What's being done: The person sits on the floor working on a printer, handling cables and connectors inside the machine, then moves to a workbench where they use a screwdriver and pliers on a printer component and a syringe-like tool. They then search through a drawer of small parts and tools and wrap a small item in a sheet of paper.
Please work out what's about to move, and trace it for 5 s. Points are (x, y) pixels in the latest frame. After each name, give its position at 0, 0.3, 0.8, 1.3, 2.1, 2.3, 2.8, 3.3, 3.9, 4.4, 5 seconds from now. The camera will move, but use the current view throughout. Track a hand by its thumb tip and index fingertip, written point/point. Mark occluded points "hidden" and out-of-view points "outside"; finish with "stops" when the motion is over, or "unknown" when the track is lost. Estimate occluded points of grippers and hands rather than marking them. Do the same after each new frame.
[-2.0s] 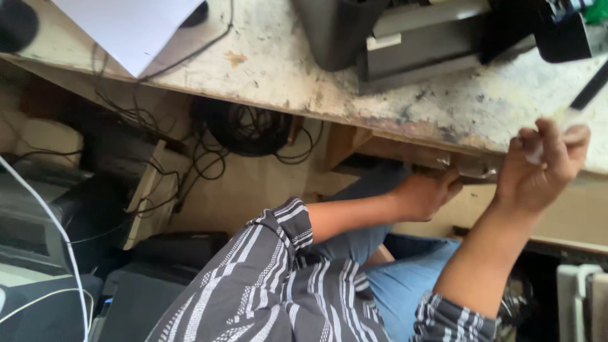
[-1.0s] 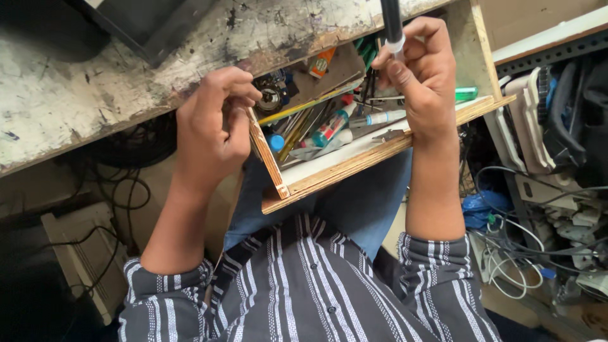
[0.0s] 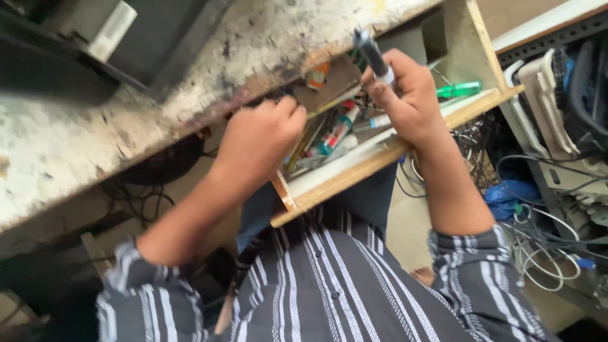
syringe with black ink: (376, 63) (389, 47) (390, 37) outside outside outside outside outside outside (304, 3) outside
left hand: (284, 124)/(286, 117) (304, 97)/(303, 97) (310, 80)/(310, 75) outside outside outside outside outside outside outside outside
right hand: (370, 84)/(371, 82) (381, 72)/(378, 73) (384, 63)/(378, 64) outside outside outside outside outside (319, 8)/outside (324, 20)/(311, 2) (331, 12)/outside

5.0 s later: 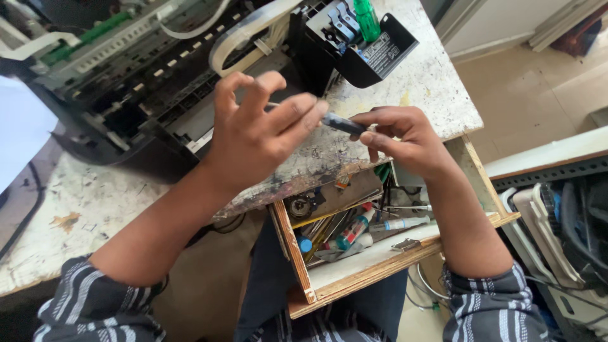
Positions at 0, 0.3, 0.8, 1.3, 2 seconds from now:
syringe with black ink: (349, 126) (378, 105) (389, 102) (393, 106) (470, 24)
thin clear tube: (275, 105) (320, 86) (340, 87) (338, 89) (358, 48)
left hand: (310, 118)/(319, 100) (300, 91)/(298, 64) (318, 86)/(314, 74) (301, 77)/(301, 80) (327, 59)/(322, 56)
right hand: (364, 139)/(353, 125) (387, 123)/(381, 102) (398, 119)/(394, 96) (401, 120)/(397, 102) (522, 21)/(545, 3)

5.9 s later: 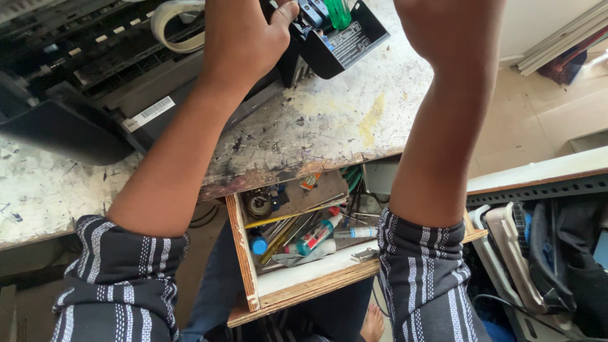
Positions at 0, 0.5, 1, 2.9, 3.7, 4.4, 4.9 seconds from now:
thin clear tube: hidden hidden outside (297, 28) (295, 25) (294, 22) (289, 11)

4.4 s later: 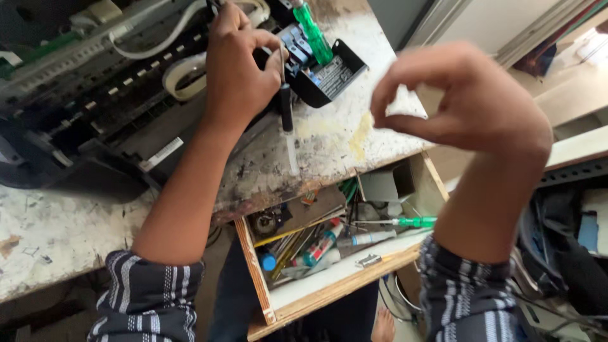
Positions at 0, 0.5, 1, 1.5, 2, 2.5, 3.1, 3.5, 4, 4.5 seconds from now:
syringe with black ink: (288, 123) (285, 118) (283, 113) (280, 106) (280, 101) (261, 105) (251, 141) (231, 155) (230, 158) (235, 161)
thin clear tube: (282, 59) (278, 51) (273, 42) (266, 31) (256, 24) (226, 19) (244, 48) (249, 52) (252, 57) (258, 62)
green-handled needle-nose pliers: hidden hidden hidden hidden (348, 220) (293, 130) (294, 127) (298, 133) stops
right hand: (380, 129)/(380, 116) (351, 233)/(334, 223) (342, 240)/(314, 229) (338, 232)/(339, 229) (346, 227)/(342, 217) (287, 134)/(284, 123) (290, 140)/(271, 133) (302, 149)/(279, 157) stops

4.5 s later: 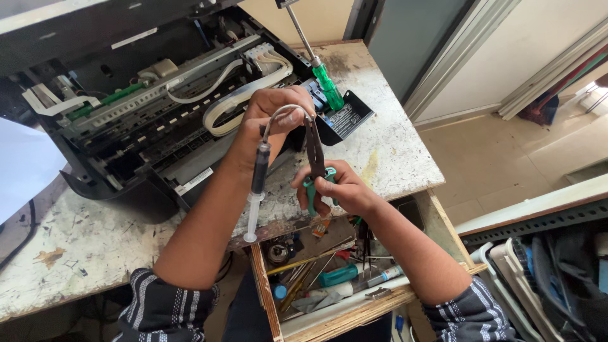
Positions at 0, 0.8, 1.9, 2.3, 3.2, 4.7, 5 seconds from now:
syringe with black ink: (258, 188) (283, 171) (295, 171) (292, 154) (277, 165) (287, 149) (287, 161)
thin clear tube: (283, 107) (300, 117) (299, 99) (299, 92) (314, 103) (307, 116) (310, 117)
green-handled needle-nose pliers: (316, 165) (327, 161) (330, 147) (326, 150) (326, 148) (349, 137) (349, 139)
left hand: (297, 116)/(307, 117) (320, 116)/(322, 103) (324, 125)/(327, 99) (300, 95)/(311, 80) (309, 105)/(309, 101) (314, 126)/(310, 113) (317, 125)/(312, 115)
right hand: (317, 180)/(298, 186) (310, 180)/(301, 154) (300, 163)/(302, 154) (304, 163)/(301, 152) (311, 157)/(308, 143) (364, 146)/(363, 127) (363, 149)/(362, 132)

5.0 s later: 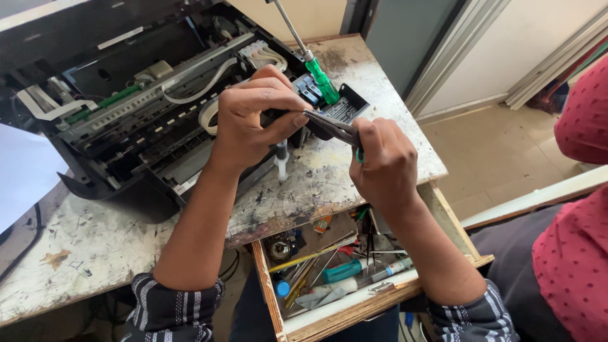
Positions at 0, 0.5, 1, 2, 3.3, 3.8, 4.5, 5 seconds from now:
thin clear tube: (304, 112) (304, 112) (305, 116) (307, 114) (308, 110) (309, 112) (314, 112) (316, 116)
right hand: (361, 143)/(358, 126) (364, 133)/(361, 116) (365, 134)/(362, 114) (367, 142)/(363, 124) (365, 134)/(360, 111) (369, 132)/(363, 112) (366, 136)/(363, 121) (362, 137)/(360, 125)

